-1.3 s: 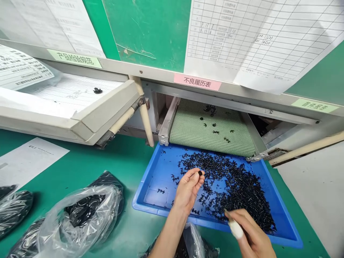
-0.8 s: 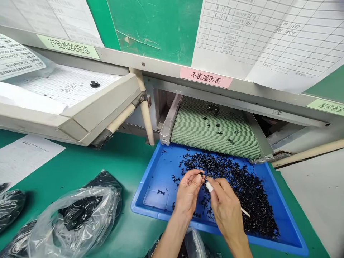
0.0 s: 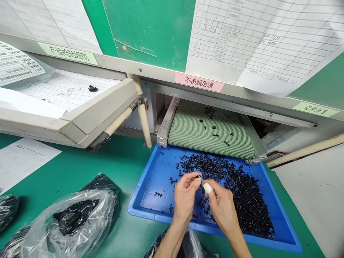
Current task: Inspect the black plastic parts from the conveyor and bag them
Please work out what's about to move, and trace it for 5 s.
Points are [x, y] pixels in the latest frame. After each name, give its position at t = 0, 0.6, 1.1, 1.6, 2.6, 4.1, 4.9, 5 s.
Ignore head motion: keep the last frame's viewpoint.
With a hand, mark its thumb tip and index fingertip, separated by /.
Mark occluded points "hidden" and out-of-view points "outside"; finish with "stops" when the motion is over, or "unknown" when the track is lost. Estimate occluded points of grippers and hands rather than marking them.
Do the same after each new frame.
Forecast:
thin white-handled trimming knife: [215, 195] [242, 144] [224, 129] [212, 174] [227, 192] [211, 126] [223, 196] [223, 197]
small round black plastic part: hidden hidden hidden [196, 176] [198, 176] [191, 183] hidden hidden
left hand: [200, 180]/[198, 175] [191, 176]/[190, 174] [191, 172]/[191, 170] [194, 175]/[197, 175] [201, 179]/[199, 174] [193, 175]/[191, 173] stops
right hand: [209, 188]/[201, 184] [232, 137]/[224, 133] [217, 129]/[212, 131] [201, 176]/[195, 175] [217, 188]/[205, 179] [203, 124]/[200, 122] [215, 190]/[202, 175] [214, 193]/[201, 177]

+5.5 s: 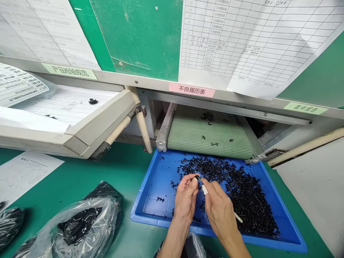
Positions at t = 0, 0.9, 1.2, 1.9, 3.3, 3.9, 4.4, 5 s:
thin white-handled trimming knife: [220, 201] [232, 180] [230, 135] [214, 189] [228, 197] [227, 195] [231, 191] [228, 132]
small round black plastic part: hidden hidden [211, 123] [195, 180] [199, 180] [200, 180] [199, 180] [194, 180]
right hand: [209, 191]/[201, 179] [222, 169]/[212, 162] [220, 130]/[216, 128] [203, 181]/[192, 179] [216, 191]/[206, 182] [215, 190]/[204, 182] [220, 181]/[214, 182] [220, 128]/[214, 127]

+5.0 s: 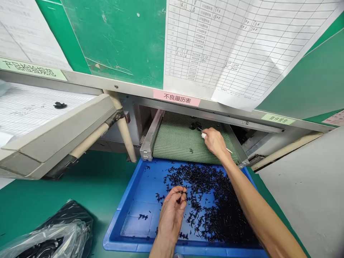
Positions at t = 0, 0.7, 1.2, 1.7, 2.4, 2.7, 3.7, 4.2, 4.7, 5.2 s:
thin white-handled trimming knife: [214, 140] [206, 133] [203, 150] [198, 179] [205, 200] [207, 204] [206, 208] [216, 146] [209, 141] [203, 201]
left hand: [183, 192]/[182, 189] [180, 189]/[180, 187] [180, 189]/[180, 187] [174, 186]/[180, 186] [187, 193]/[186, 188] [184, 191]/[185, 189] [187, 193]/[188, 189] [183, 191]/[183, 187] stops
right hand: [207, 136]/[202, 135] [199, 127]/[197, 126] [196, 126]/[193, 125] [192, 177]/[184, 176] [196, 196]/[189, 190] [203, 200]/[190, 186] [200, 199]/[193, 202] [210, 145]/[205, 143] [201, 142]/[197, 141] [191, 193]/[181, 185]

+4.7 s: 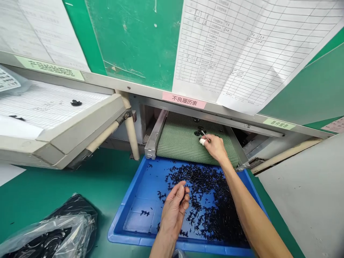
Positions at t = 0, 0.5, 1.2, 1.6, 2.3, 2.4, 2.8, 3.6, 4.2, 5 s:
thin white-handled trimming knife: [212, 142] [204, 199] [208, 202] [213, 209] [214, 212] [213, 214] [215, 192] [218, 140] [217, 154] [214, 209]
right hand: [203, 143]/[200, 142] [193, 191]/[183, 183] [197, 190]/[186, 184] [202, 201]/[192, 189] [199, 200]/[192, 191] [199, 200]/[191, 191] [212, 181]/[205, 177] [214, 138]/[208, 136] [208, 151]/[203, 149] [203, 201]/[193, 192]

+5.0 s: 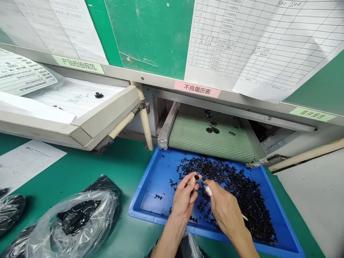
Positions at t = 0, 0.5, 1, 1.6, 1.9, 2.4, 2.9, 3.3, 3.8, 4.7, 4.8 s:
thin white-handled trimming knife: [224, 200] [222, 199] [223, 202] [224, 198] [224, 202] [239, 148] [245, 134] [246, 130] [238, 142] [213, 179] [212, 181]
left hand: [196, 177]/[196, 173] [195, 176]/[198, 175] [194, 176]/[199, 179] [195, 176]/[201, 179] [198, 179]/[200, 179] [196, 177]/[198, 178] [192, 174]/[195, 178] [190, 173]/[194, 175] [190, 174]/[194, 176] [196, 178]/[198, 175] [196, 178]/[198, 176]
right hand: [213, 191]/[203, 183] [211, 191]/[201, 182] [213, 193]/[202, 184] [211, 193]/[201, 185] [207, 189]/[200, 190] [228, 142]/[222, 140] [243, 134]/[237, 132] [240, 127]/[237, 126] [220, 110]/[219, 109] [201, 178]/[199, 175] [204, 182]/[199, 173]

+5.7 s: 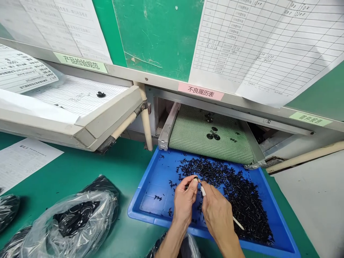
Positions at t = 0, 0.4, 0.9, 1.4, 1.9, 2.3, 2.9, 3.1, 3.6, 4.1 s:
thin white-handled trimming knife: [220, 204] [227, 201] outside outside outside outside outside outside hidden hidden
small round black plastic part: [196, 179] [195, 178] [192, 192] hidden hidden hidden hidden hidden hidden hidden
small round black plastic part: [217, 137] [217, 137] [217, 137] [217, 137] [217, 137] [217, 137] [217, 137] [217, 137] [194, 176] [192, 182]
left hand: [196, 179]/[197, 177] [195, 177]/[197, 179] [193, 189]/[194, 186] outside outside outside outside [173, 223]/[173, 214] [195, 174]/[198, 177] [192, 177]/[192, 177]
right hand: [207, 193]/[199, 183] [224, 199]/[215, 193] outside outside outside outside [244, 184]/[234, 176] [228, 145]/[222, 143] [209, 186]/[202, 188] [197, 190]/[190, 183]

